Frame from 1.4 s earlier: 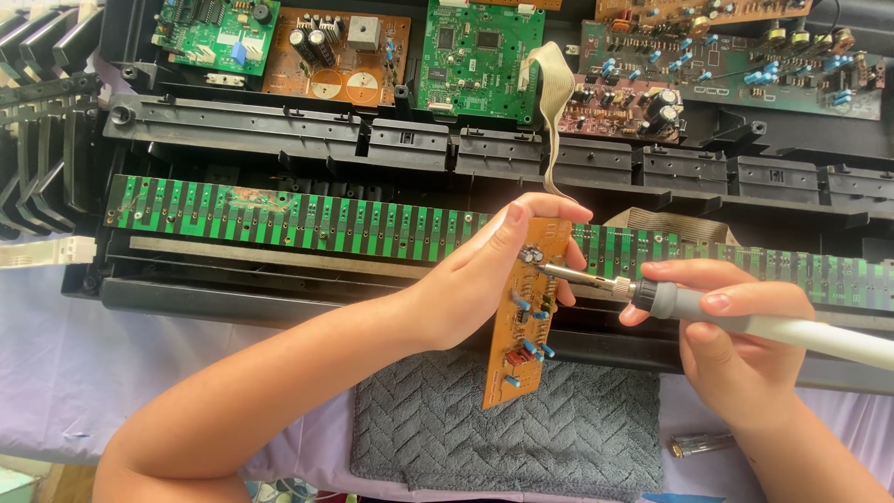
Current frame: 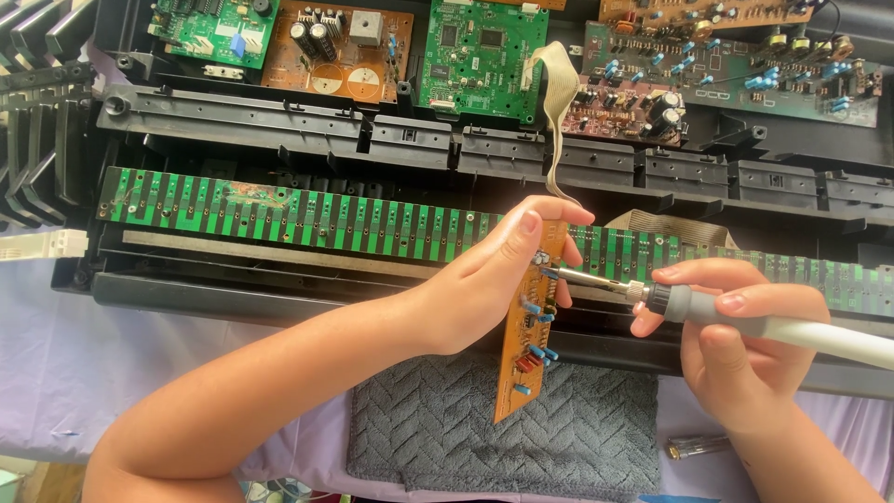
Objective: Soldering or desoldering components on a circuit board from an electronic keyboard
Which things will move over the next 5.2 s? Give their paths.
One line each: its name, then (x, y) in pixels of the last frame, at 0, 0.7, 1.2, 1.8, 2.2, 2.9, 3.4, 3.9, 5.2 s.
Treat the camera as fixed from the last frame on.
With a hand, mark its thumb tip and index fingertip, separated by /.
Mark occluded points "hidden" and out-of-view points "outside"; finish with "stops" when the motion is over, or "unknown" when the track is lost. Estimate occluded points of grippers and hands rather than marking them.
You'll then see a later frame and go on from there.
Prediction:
right hand: (718, 332)/(729, 312) (723, 347)/(740, 328) (710, 343)/(725, 322) (707, 344)/(727, 319) (719, 316)/(735, 297) (721, 332)/(737, 306) (714, 331)/(730, 300) (715, 315)/(731, 291) (732, 327)/(739, 295)

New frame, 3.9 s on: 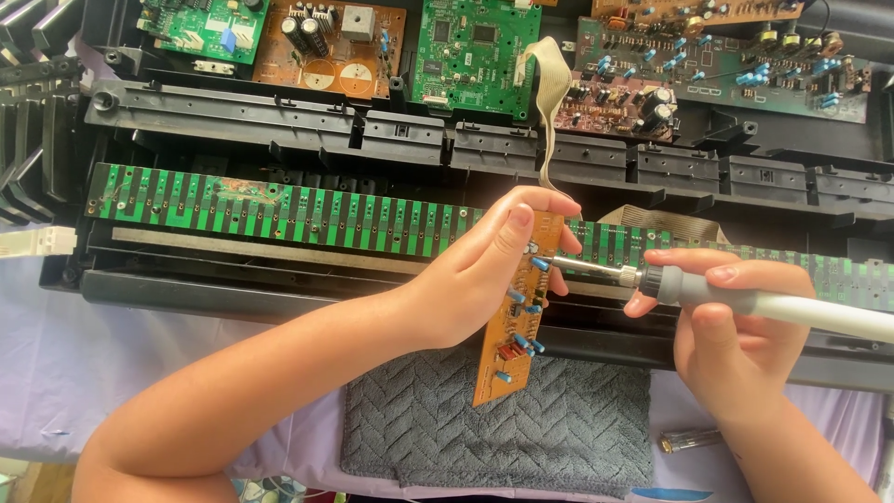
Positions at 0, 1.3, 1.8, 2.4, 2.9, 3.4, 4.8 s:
white and grey soldering iron: (724, 293) (727, 300) (731, 296) (734, 299) (732, 300) (765, 294) (749, 297)
left hand: (526, 211)/(576, 219) (529, 213)/(580, 223) (529, 214)/(578, 225) (532, 216)/(581, 227) (534, 218)/(583, 228) (537, 220)/(593, 219) (537, 213)/(596, 223)
right hand: (705, 308)/(722, 284) (722, 319)/(729, 288) (725, 315)/(732, 287) (729, 321)/(737, 286) (727, 317)/(733, 289) (772, 315)/(768, 279) (753, 318)/(750, 284)

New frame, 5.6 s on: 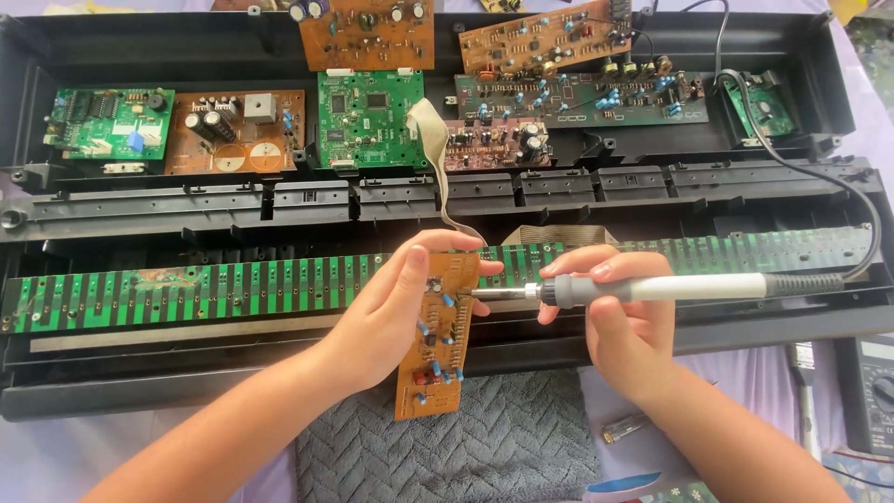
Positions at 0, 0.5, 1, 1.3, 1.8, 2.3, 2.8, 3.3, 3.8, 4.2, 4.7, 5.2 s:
white and grey soldering iron: (612, 289) (610, 285) (607, 287) (608, 287) (606, 290) (600, 291) (611, 285) (619, 285) (613, 285) (626, 281) (625, 274) (616, 280)
right hand: (605, 303)/(600, 283) (601, 298)/(597, 279) (600, 302)/(597, 280) (598, 302)/(596, 281) (598, 304)/(601, 280) (596, 304)/(595, 281) (609, 301)/(610, 274) (620, 298)/(620, 268) (609, 294)/(614, 270) (622, 290)/(632, 267) (627, 288)/(628, 262) (616, 293)/(619, 263)

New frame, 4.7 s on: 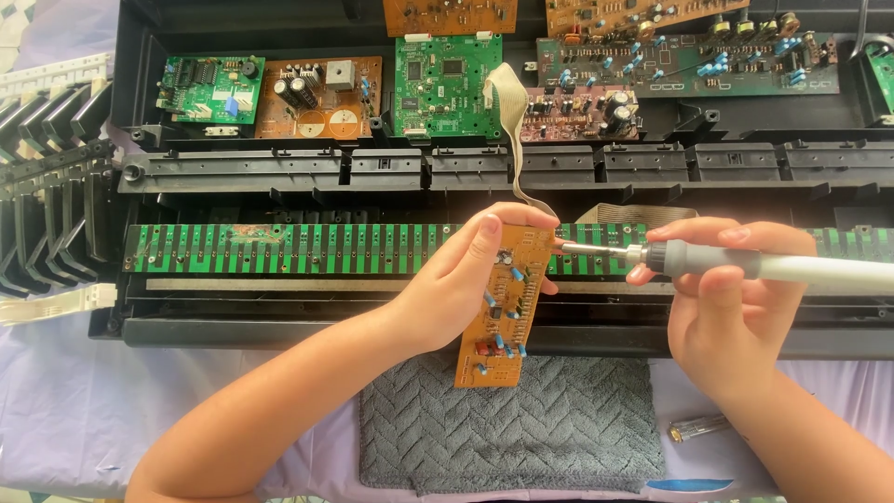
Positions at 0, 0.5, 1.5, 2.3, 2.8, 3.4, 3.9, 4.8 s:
white and grey soldering iron: (726, 261) (715, 267) (708, 273) (706, 277) (708, 277) (695, 284) (695, 304) (698, 310)
right hand: (728, 276)/(731, 249) (715, 282)/(720, 249) (701, 284)/(709, 257) (701, 289)/(712, 262) (704, 285)/(711, 261) (688, 301)/(700, 268) (692, 322)/(703, 290) (697, 324)/(706, 294)

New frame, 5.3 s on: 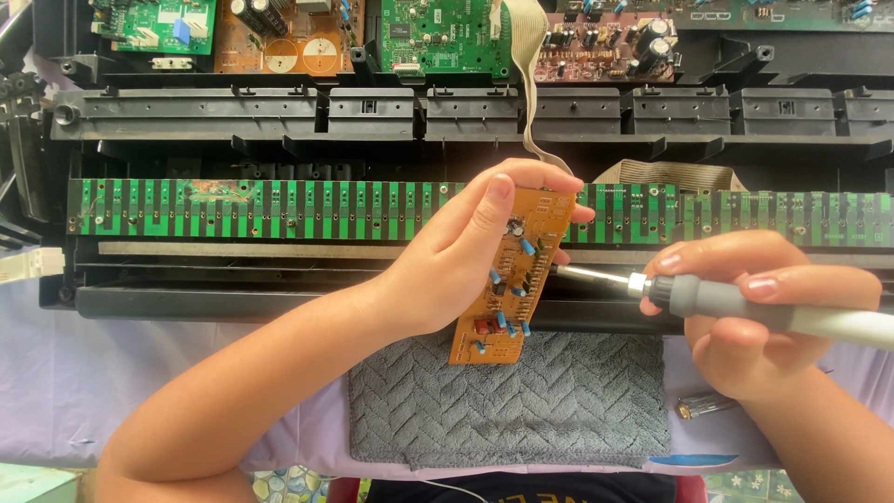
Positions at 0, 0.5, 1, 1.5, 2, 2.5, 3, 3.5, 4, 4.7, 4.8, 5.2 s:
white and grey soldering iron: (749, 306) (740, 308) (746, 306) (733, 313) (723, 327) (732, 284) (740, 250) (740, 290) (718, 312) (713, 323) (714, 328) (716, 338)
right hand: (747, 331)/(763, 291) (738, 334)/(755, 290) (750, 330)/(756, 288) (718, 331)/(746, 299) (689, 330)/(715, 316) (715, 282)/(721, 261) (730, 246)/(739, 227) (734, 295)/(746, 272) (700, 321)/(715, 299) (690, 332)/(698, 314) (693, 342)/(697, 318) (695, 349)/(694, 328)

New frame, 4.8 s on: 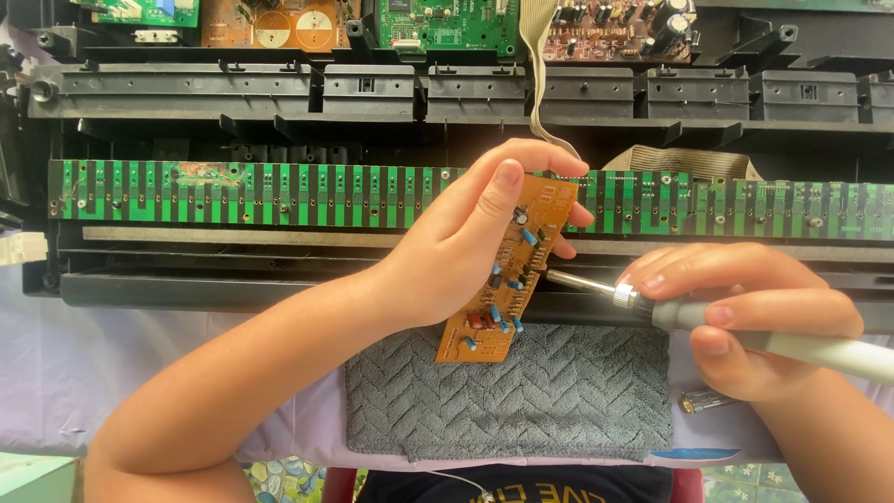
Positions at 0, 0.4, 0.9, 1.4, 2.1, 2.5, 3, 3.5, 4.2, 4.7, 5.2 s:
orange circuit board with blue capacitors: (504, 270) (503, 270) (504, 268) (504, 265) (504, 266) (505, 265) (506, 264) (506, 268) (496, 269) (502, 262) (500, 249)
white and grey soldering iron: (732, 326) (734, 336) (730, 347) (754, 337) (735, 345) (736, 346) (749, 339) (752, 333) (726, 354) (727, 343) (729, 360)
left hand: (518, 166)/(584, 178) (515, 167)/(581, 179) (508, 165)/(573, 175) (509, 164)/(576, 170) (509, 161)/(572, 170) (511, 163)/(575, 168) (508, 165)/(573, 169) (507, 168)/(575, 175) (502, 164)/(569, 174) (508, 154)/(574, 168) (504, 154)/(571, 166)
right hand: (709, 339)/(714, 315) (711, 347)/(710, 325) (707, 357)/(717, 330) (734, 353)/(712, 322) (712, 359)/(723, 328) (715, 361)/(728, 333) (730, 348)/(746, 319) (729, 335)/(679, 285) (703, 367)/(715, 338) (705, 361)/(711, 325) (703, 363)/(649, 318)

